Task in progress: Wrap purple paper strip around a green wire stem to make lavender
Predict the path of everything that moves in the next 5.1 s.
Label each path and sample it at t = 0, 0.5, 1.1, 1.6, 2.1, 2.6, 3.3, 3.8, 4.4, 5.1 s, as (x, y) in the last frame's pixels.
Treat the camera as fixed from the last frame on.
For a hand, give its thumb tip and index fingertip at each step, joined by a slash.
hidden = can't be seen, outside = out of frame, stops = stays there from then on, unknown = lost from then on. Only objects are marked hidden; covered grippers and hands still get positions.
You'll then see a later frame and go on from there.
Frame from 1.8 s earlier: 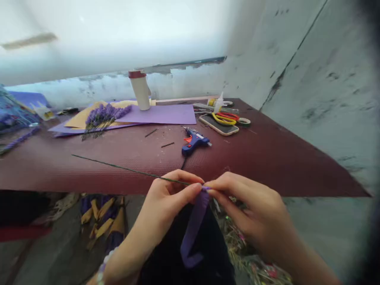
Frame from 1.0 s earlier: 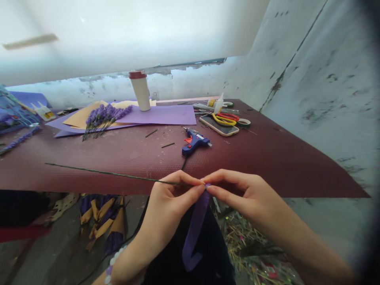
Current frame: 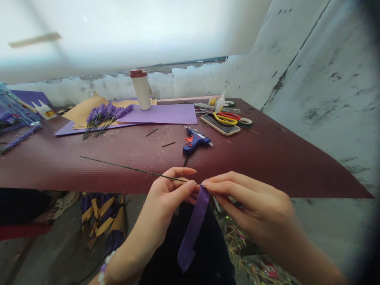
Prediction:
green wire stem: (142, 171) (145, 169) (136, 177) (136, 178) (131, 178) (137, 177) (144, 176) (145, 176) stops
purple paper strip: (194, 226) (189, 227) (191, 228) (189, 229) (187, 229) (189, 229) (191, 229) (189, 230) (189, 227) (191, 227)
left hand: (202, 181)/(196, 171) (199, 180)/(190, 173) (209, 189)/(194, 179) (209, 194)/(194, 185) (205, 194)/(194, 186) (210, 199)/(197, 184) (203, 185)/(197, 183) (205, 187)/(195, 186) (203, 184)/(195, 180) (206, 190)/(194, 175)
right hand: (215, 187)/(204, 196) (213, 191)/(199, 196) (216, 190)/(200, 194) (209, 195)/(201, 186) (208, 187)/(200, 192) (205, 186)/(200, 192) (208, 188)/(201, 199) (207, 188)/(206, 195) (207, 187)/(204, 193) (210, 188)/(204, 197)

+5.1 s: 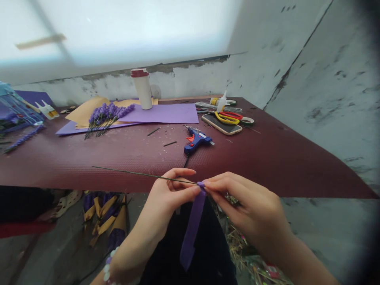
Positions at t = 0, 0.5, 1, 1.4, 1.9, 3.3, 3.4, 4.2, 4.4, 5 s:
green wire stem: (148, 176) (149, 177) (144, 175) (137, 173) (151, 177) (149, 177) (148, 177) (136, 184) (136, 183) (153, 175)
purple paper strip: (192, 225) (190, 225) (189, 225) (181, 226) (184, 225) (189, 227) stops
left hand: (208, 189)/(196, 174) (201, 185)/(193, 181) (200, 179)/(195, 175) (196, 179)/(193, 185) (207, 192)/(207, 195) (204, 180)/(204, 192) (203, 181)/(203, 192) (199, 184)/(206, 206) (202, 188)/(204, 201) (198, 178)/(200, 192)
right hand: (211, 187)/(206, 196) (212, 193)/(200, 198) (206, 183)/(198, 189) (205, 185)/(198, 192) (206, 181)/(202, 191) (210, 192)/(199, 197) (209, 192)/(199, 190) (205, 184)/(201, 189) (205, 183)/(201, 188) (208, 191)/(195, 192)

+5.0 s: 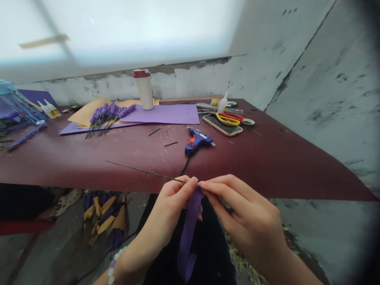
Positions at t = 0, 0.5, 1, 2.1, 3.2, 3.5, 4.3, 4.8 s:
green wire stem: (156, 174) (152, 172) (142, 179) (166, 167) (171, 172) (170, 171) (178, 176) (135, 180)
purple paper strip: (189, 226) (188, 226) (192, 227) (185, 229) (191, 228) (190, 230) (191, 236) (201, 212)
left hand: (200, 178)/(201, 192) (202, 180)/(201, 193) (206, 185)/(208, 197) (203, 180)/(203, 193) (205, 183)/(206, 194) (208, 188)/(209, 198) (210, 199)/(211, 207) (204, 195)/(211, 203)
right hand: (210, 190)/(197, 192) (207, 188)/(201, 185) (208, 186)/(204, 190) (213, 202)/(197, 188) (207, 192)/(207, 182) (211, 196)/(211, 199) (210, 208)/(209, 202) (211, 199)/(203, 194)

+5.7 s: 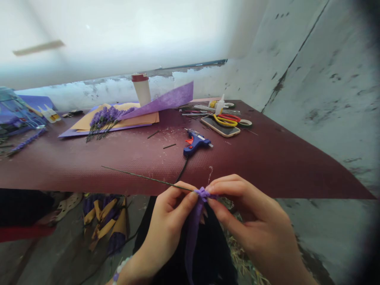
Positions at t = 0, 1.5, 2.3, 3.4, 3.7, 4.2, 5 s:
green wire stem: (154, 180) (132, 182) (153, 174) (161, 183) (154, 183) (144, 182) (152, 183)
purple paper strip: (192, 230) (194, 229) (199, 230) (195, 233) (198, 232) (202, 230) (207, 229)
left hand: (201, 191)/(201, 200) (201, 192)/(207, 197) (207, 195)/(209, 202) (204, 188)/(203, 202) (203, 188)/(205, 200) (207, 187)/(209, 200) (212, 191)/(210, 197)
right hand: (209, 196)/(207, 199) (207, 191)/(199, 192) (207, 186)/(201, 190) (215, 203)/(204, 199) (213, 196)/(208, 192) (208, 189)/(201, 191) (212, 187)/(203, 190)

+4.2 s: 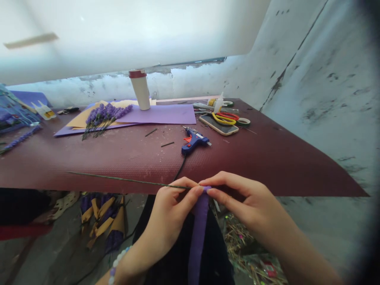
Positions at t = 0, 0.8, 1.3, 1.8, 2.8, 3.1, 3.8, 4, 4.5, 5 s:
green wire stem: (139, 181) (148, 182) (149, 179) (133, 185) (134, 232) (134, 242) (131, 191) (131, 186) (133, 183) (143, 180)
purple paper strip: (199, 230) (204, 229) (195, 228) (195, 230) (194, 234) (192, 237) (191, 224) (189, 221) (188, 221) (190, 224)
left hand: (204, 186)/(206, 200) (209, 190)/(207, 196) (201, 182)/(201, 193) (201, 186)/(204, 200) (208, 211)/(210, 206) (210, 211)/(213, 209) (191, 182)/(191, 190) (190, 178)/(188, 186) (190, 176)/(189, 187) (193, 179)/(191, 190)
right hand: (205, 188)/(198, 190) (209, 186)/(200, 189) (210, 186)/(200, 188) (201, 194)/(192, 183) (220, 202)/(222, 187) (210, 201)/(209, 206) (246, 165)/(256, 170) (243, 162)/(241, 167) (220, 168)/(223, 179) (220, 168)/(212, 168)

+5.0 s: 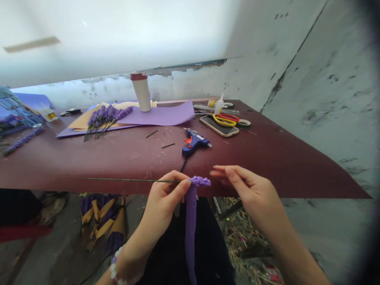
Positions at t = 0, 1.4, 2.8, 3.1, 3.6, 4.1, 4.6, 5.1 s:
green wire stem: (144, 180) (153, 179) (147, 183) (151, 183) (160, 179) (141, 183) (169, 173) (156, 178)
purple paper strip: (191, 224) (206, 230) (197, 228) (197, 230) (197, 230) (200, 232) (188, 225) (197, 229)
left hand: (193, 179)/(191, 191) (204, 188)/(207, 203) (209, 195)/(209, 193) (199, 188)/(204, 194) (205, 182)/(200, 198) (201, 183)/(204, 194) (203, 183)/(202, 183) (206, 194)/(203, 192)
right hand: (220, 170)/(212, 169) (213, 188)/(206, 190) (205, 183)/(200, 186) (209, 186)/(200, 190) (214, 193)/(201, 191) (204, 188)/(195, 181) (205, 180)/(198, 182) (205, 183)/(198, 184)

